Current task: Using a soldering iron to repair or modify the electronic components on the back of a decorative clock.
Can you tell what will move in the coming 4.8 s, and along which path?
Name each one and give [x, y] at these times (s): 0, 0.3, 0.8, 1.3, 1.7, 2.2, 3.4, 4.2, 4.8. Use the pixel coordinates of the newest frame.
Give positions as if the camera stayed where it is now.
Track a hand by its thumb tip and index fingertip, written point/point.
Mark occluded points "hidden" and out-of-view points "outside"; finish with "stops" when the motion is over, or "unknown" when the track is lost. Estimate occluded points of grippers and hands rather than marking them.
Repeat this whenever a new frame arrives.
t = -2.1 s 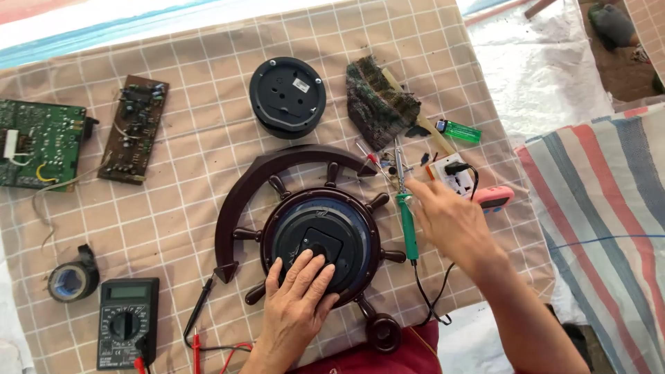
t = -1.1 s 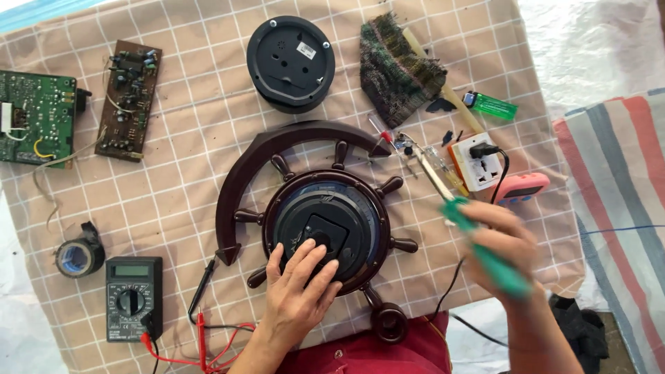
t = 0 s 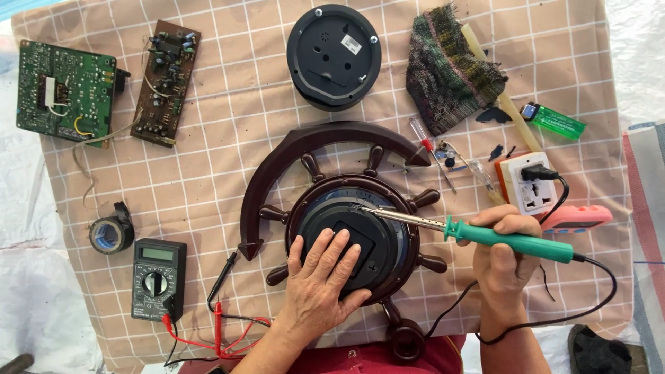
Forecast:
green-handled soldering iron: [470, 232] [471, 231] [484, 236] [495, 238] [504, 244] [502, 254] [514, 268] [513, 271] [507, 264]
left hand: [371, 291]/[357, 246] [371, 290]/[357, 247] [372, 290]/[358, 246] [371, 290]/[359, 246] [372, 289]/[359, 247] [370, 289]/[358, 247] [379, 297]/[367, 258] [354, 294]/[355, 276] [356, 285]/[354, 270]
right hand: [501, 245]/[500, 229] [506, 242]/[504, 229] [519, 245]/[517, 233] [535, 249]/[527, 233] [540, 256]/[529, 239] [541, 266]/[518, 248] [512, 278]/[519, 267] [507, 279]/[499, 264] [498, 269]/[496, 259]

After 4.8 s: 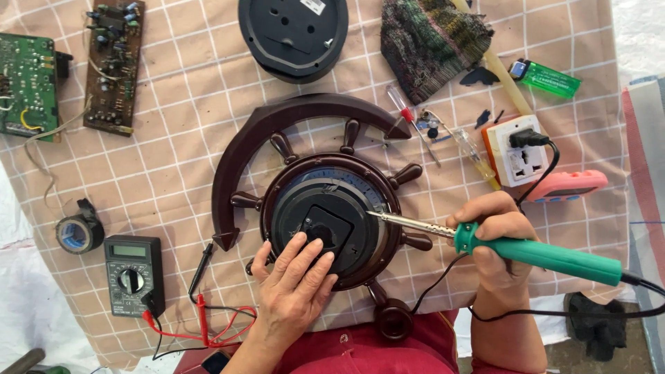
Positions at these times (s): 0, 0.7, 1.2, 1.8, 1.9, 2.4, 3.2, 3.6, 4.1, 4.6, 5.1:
green-handled soldering iron: [489, 244] [499, 246] [508, 248] [471, 249] [470, 250] [474, 254] [472, 253] [472, 251] [470, 252] [482, 252] [498, 240]
right hand: [481, 249]/[480, 238] [491, 251]/[487, 240] [503, 254]/[502, 242] [463, 257]/[463, 245] [463, 258]/[461, 247] [465, 263]/[463, 252] [464, 263]/[462, 251] [463, 259]/[462, 248] [462, 261]/[461, 247] [472, 257]/[471, 247] [490, 241]/[490, 234]

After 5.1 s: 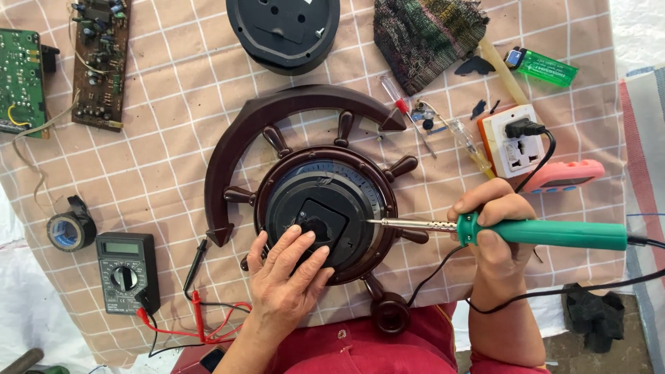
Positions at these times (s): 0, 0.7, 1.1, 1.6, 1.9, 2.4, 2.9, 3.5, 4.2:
green-handled soldering iron: [492, 231] [491, 227] [491, 227] [489, 225] [488, 225] [488, 225] [454, 221] [438, 222] [440, 218]
right hand: [484, 231]/[485, 224] [482, 229]/[483, 222] [483, 229]/[481, 221] [480, 228]/[480, 218] [481, 228]/[481, 218] [480, 229]/[480, 219] [444, 230]/[449, 217] [429, 231]/[437, 217] [433, 224]/[441, 213]

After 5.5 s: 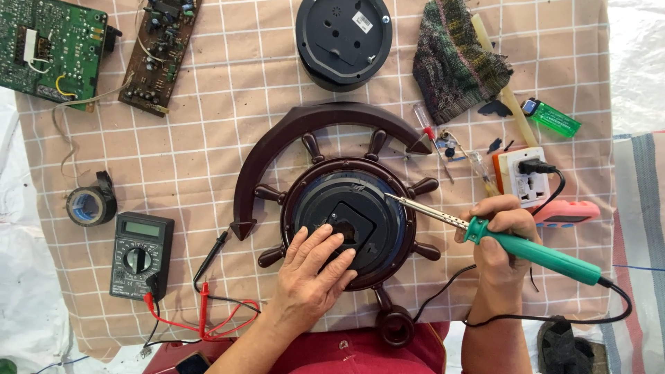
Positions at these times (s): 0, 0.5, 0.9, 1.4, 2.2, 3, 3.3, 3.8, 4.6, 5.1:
green-handled soldering iron: [492, 237] [505, 241] [507, 246] [513, 248] [516, 245] [517, 249] [525, 252] [518, 250] [511, 248] [512, 250]
right hand: [485, 236]/[492, 230] [497, 236]/[505, 233] [499, 243]/[505, 237] [507, 247]/[512, 239] [508, 244]/[514, 237] [510, 249]/[515, 242] [521, 252]/[521, 244] [513, 250]/[515, 244] [507, 247]/[509, 241] [509, 251]/[509, 243]

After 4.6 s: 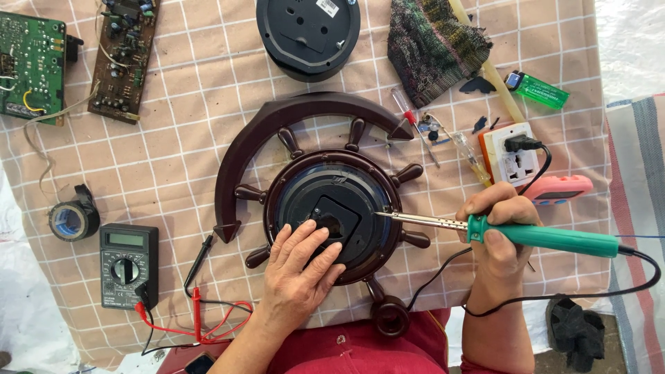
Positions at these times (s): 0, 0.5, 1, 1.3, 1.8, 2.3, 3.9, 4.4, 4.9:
green-handled soldering iron: [495, 232] [496, 233] [502, 239] [497, 238] [501, 234] [434, 193] [446, 185] [426, 186] [416, 196]
left hand: [342, 263]/[339, 247] [342, 264]/[339, 248] [342, 264]/[339, 247] [341, 264]/[338, 247] [341, 264]/[337, 249] [336, 270]/[334, 256] [335, 238]/[336, 210] unknown
right hand: [490, 231]/[493, 224] [492, 235]/[494, 226] [493, 242]/[494, 236] [490, 241]/[490, 234] [496, 236]/[497, 228] [419, 195]/[420, 194] [440, 181]/[441, 176] [414, 183]/[422, 179] [407, 196]/[419, 195]

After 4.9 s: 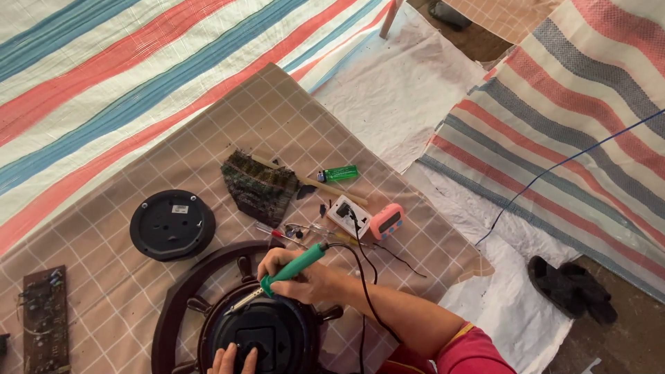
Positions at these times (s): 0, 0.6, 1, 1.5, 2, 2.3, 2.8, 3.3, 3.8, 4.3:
green-handled soldering iron: [279, 278] [291, 255] [295, 254] [303, 244] [306, 242] [301, 248] [306, 243] [310, 244] [327, 237] [326, 239]
right hand: [273, 282]/[279, 277] [282, 262]/[283, 257] [289, 254]/[288, 252] [295, 245]/[294, 242] [298, 243]/[299, 240] [294, 249]/[293, 245] [299, 244]/[300, 240] [301, 245]/[304, 241] [316, 241]/[318, 238] [314, 244]/[313, 239]

